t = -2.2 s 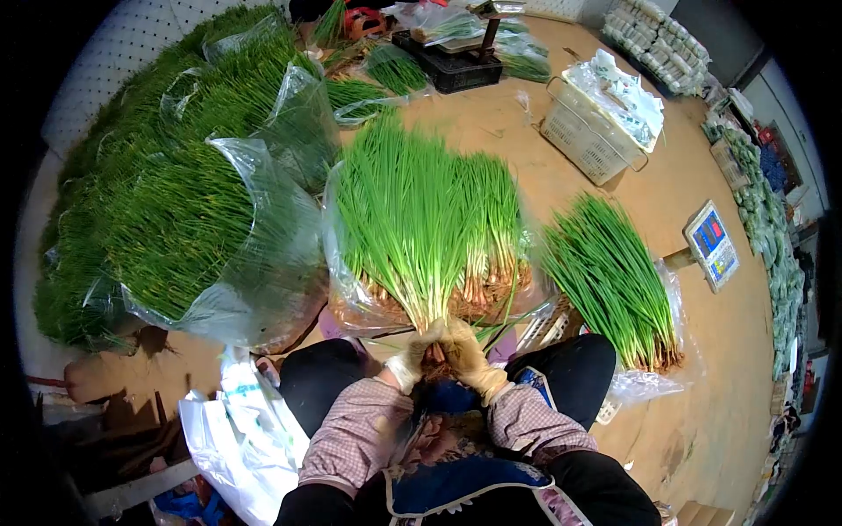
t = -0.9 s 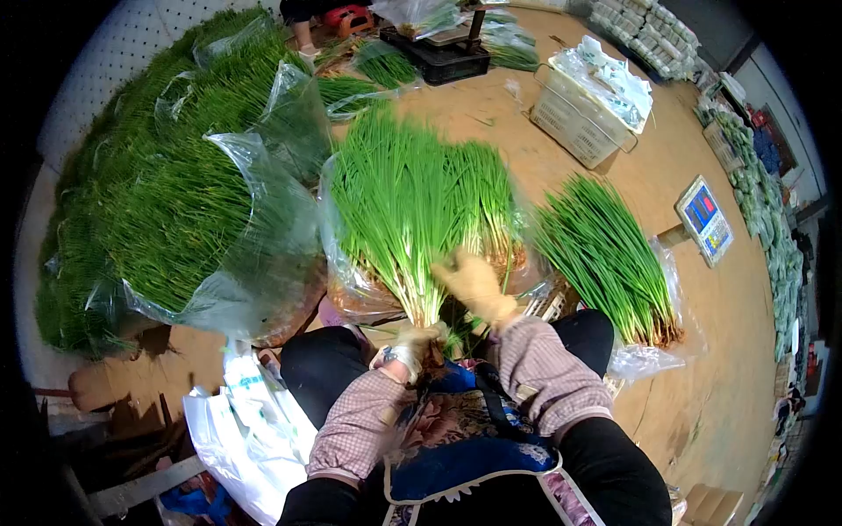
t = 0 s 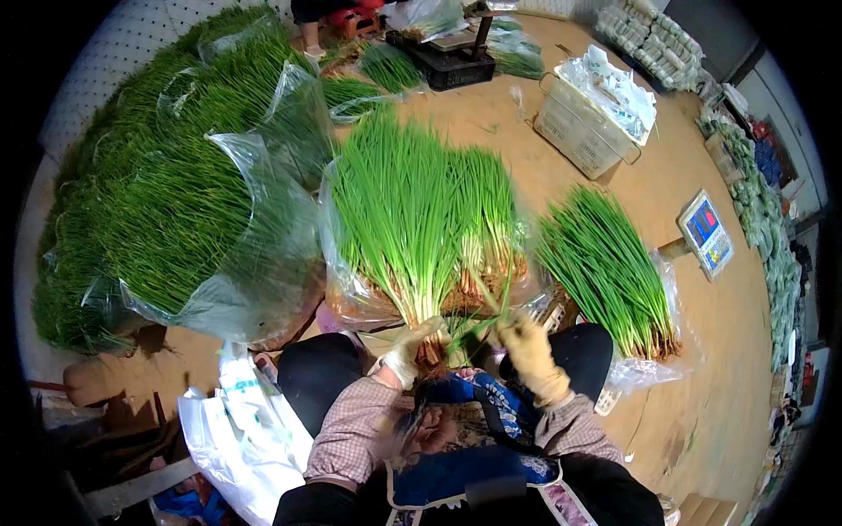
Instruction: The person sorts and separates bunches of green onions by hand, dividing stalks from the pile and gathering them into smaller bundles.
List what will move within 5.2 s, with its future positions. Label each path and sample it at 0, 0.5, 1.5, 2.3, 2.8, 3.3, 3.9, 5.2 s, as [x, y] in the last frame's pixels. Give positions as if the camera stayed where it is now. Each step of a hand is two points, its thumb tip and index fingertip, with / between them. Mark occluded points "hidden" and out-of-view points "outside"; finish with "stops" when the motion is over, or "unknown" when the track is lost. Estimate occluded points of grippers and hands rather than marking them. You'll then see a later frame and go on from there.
large bunch of green onions: [414, 256] [399, 236] [396, 245] [398, 247] [615, 245] [624, 273] hidden hidden
left hand: [431, 326]/[446, 325] [440, 313]/[452, 325] [415, 309]/[444, 316] [449, 332]/[450, 321] [455, 325]/[454, 325] [449, 295]/[447, 292] [435, 268]/[426, 258] [445, 306]/[450, 307]
right hand: [500, 325]/[499, 326] [448, 321]/[447, 314] [423, 346]/[420, 323] [436, 308]/[447, 282] [638, 302]/[646, 265] [635, 313]/[645, 298] [490, 264]/[510, 248] [455, 325]/[441, 316]

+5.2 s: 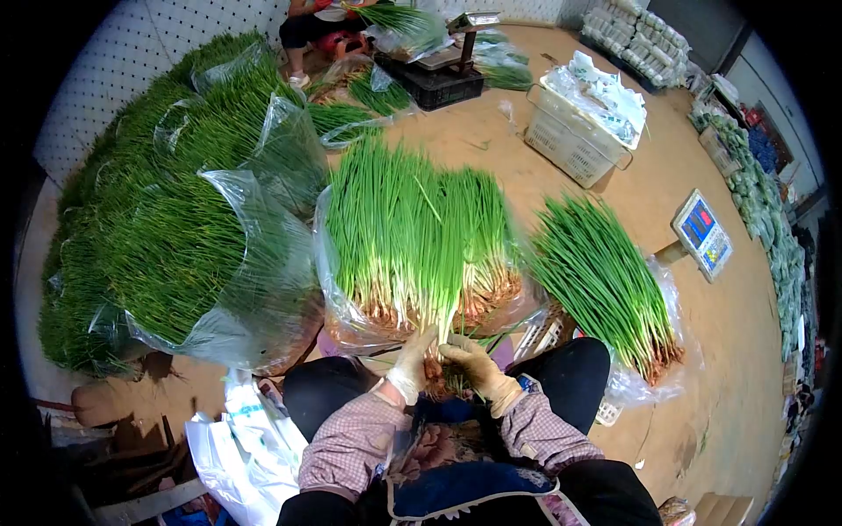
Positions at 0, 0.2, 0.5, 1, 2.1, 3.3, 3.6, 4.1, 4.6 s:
slim bunch of green onions: [439, 274] [439, 283] [437, 280] [417, 282] [416, 288] [429, 281] [423, 287] [422, 294] [411, 295]
left hand: [434, 331]/[441, 331] [428, 337]/[438, 334] [425, 348]/[425, 349] [429, 343]/[445, 353] [433, 350]/[436, 344] [441, 341]/[446, 335] [442, 337]/[449, 334] [432, 346]/[439, 339] [419, 354]/[428, 348]
right hand: [445, 349]/[432, 341] [449, 348]/[442, 345] [456, 342]/[458, 332] [451, 347]/[449, 333] [436, 319]/[441, 319] [451, 310]/[437, 315] [450, 309]/[442, 315] [437, 322]/[434, 328] [426, 327]/[426, 331]

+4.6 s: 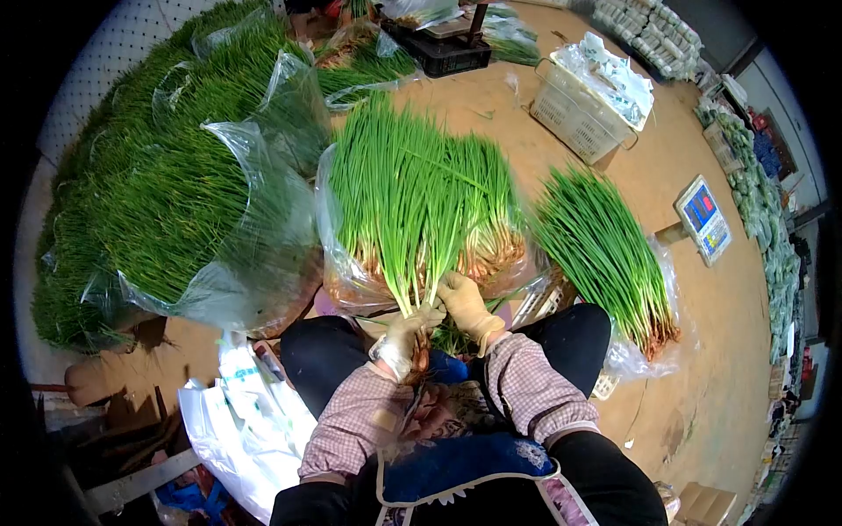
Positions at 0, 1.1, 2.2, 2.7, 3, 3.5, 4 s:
slim bunch of green onions: [418, 250] [416, 256] [399, 230] [420, 224] [424, 227] [436, 227] [420, 217]
left hand: [425, 310]/[434, 305] [415, 310]/[435, 304] [449, 299]/[442, 276] [447, 301]/[444, 290] [444, 305]/[443, 289] [450, 304]/[449, 290] [439, 291]/[433, 275]
right hand: [432, 283]/[432, 288] [443, 282]/[456, 275] [432, 294]/[431, 276] [451, 185]/[442, 169] [449, 160]/[439, 150] [430, 158]/[436, 155] [507, 115]/[508, 112]

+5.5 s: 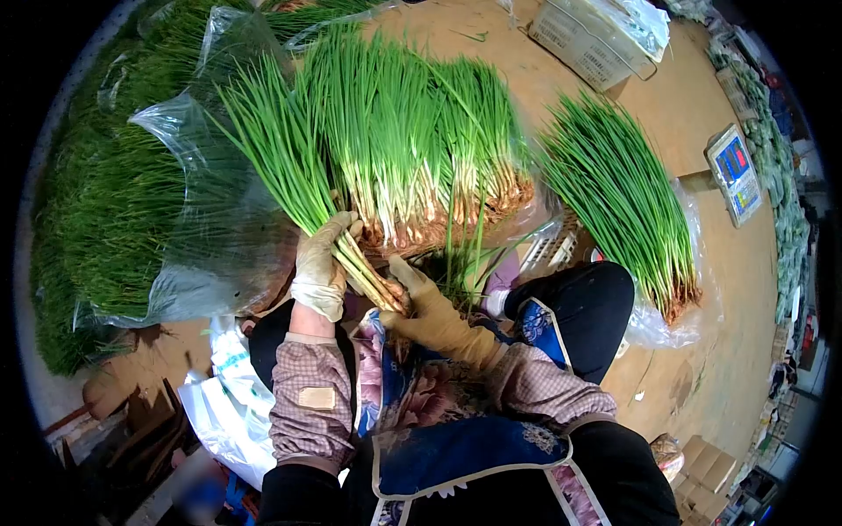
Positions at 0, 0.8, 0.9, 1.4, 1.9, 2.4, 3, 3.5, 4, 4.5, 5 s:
slim bunch of green onions: [300, 184] [629, 121] [662, 173] [655, 194] hidden hidden hidden hidden hidden hidden hidden
bunch of green onions: hidden hidden hidden hidden hidden hidden [460, 145] [481, 129] [490, 111] [384, 182] [396, 181]
left hand: [341, 214]/[336, 197] [359, 215]/[369, 192] [363, 218]/[370, 196] [391, 221]/[381, 204] [364, 202]/[360, 192] [345, 180]/[337, 170] [353, 168]/[352, 159] [356, 171]/[356, 165] [380, 200]/[383, 188] [411, 234]/[415, 232] [410, 235]/[413, 233]
right hand: [382, 316]/[394, 257] [648, 216]/[658, 187] [677, 253]/[686, 228] [668, 276]/[689, 254] [501, 260]/[496, 226] [477, 258]/[490, 260] [443, 215]/[483, 185] [499, 182]/[492, 179] [477, 215]/[479, 173] [426, 279]/[419, 263] [429, 281]/[420, 267]

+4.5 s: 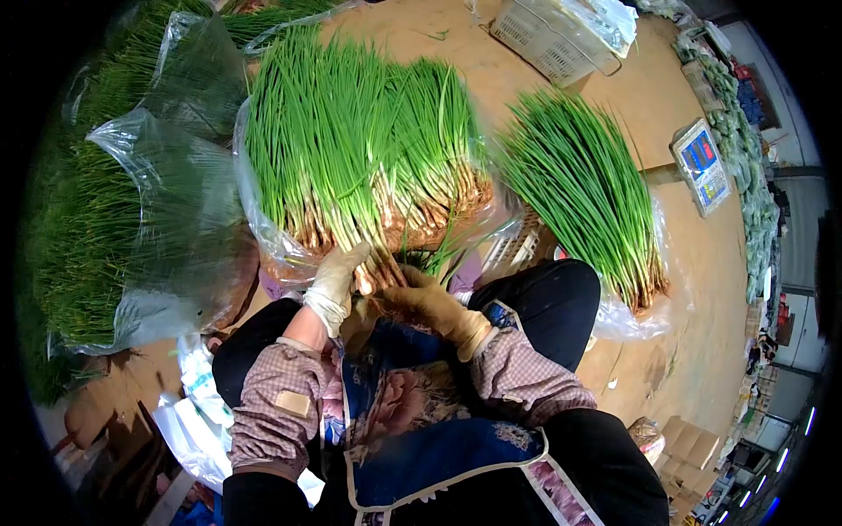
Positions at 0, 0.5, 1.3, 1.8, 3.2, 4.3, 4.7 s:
bunch of green onions: [339, 191] [352, 189] [352, 184] [349, 186] [318, 184] [319, 170] [319, 167]
left hand: [369, 244]/[373, 241] [368, 244]/[371, 242] [363, 248]/[373, 237] [364, 244]/[390, 236] [302, 230]/[360, 222] [364, 243]/[368, 237] [361, 243]/[372, 245]
right hand: [386, 289]/[379, 272] [389, 291]/[379, 276] [438, 238]/[389, 257] [454, 229]/[404, 241] [390, 236]/[391, 190] [372, 295]/[363, 268] [372, 301]/[367, 270]

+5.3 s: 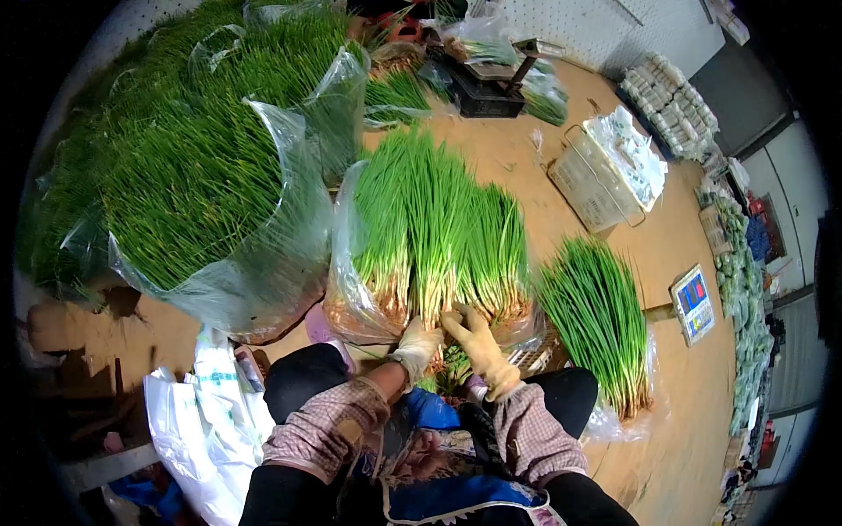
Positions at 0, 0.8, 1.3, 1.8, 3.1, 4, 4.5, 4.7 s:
bunch of green onions: [435, 256] [474, 282] [456, 234] [495, 243] [511, 292] [492, 330] [486, 335] [486, 337]
left hand: [442, 334]/[433, 325] [466, 304]/[469, 333] [461, 314]/[463, 300] [468, 331]/[465, 329] [426, 308]/[447, 278] [447, 309]/[470, 276] [449, 315]/[471, 284] [444, 320]/[461, 293]
right hand: [446, 323]/[454, 309] [481, 325]/[466, 326] [448, 346]/[443, 339] [563, 298]/[564, 282] [614, 295]/[601, 275] [533, 333]/[527, 315] [521, 323]/[518, 318] [531, 316]/[529, 311]

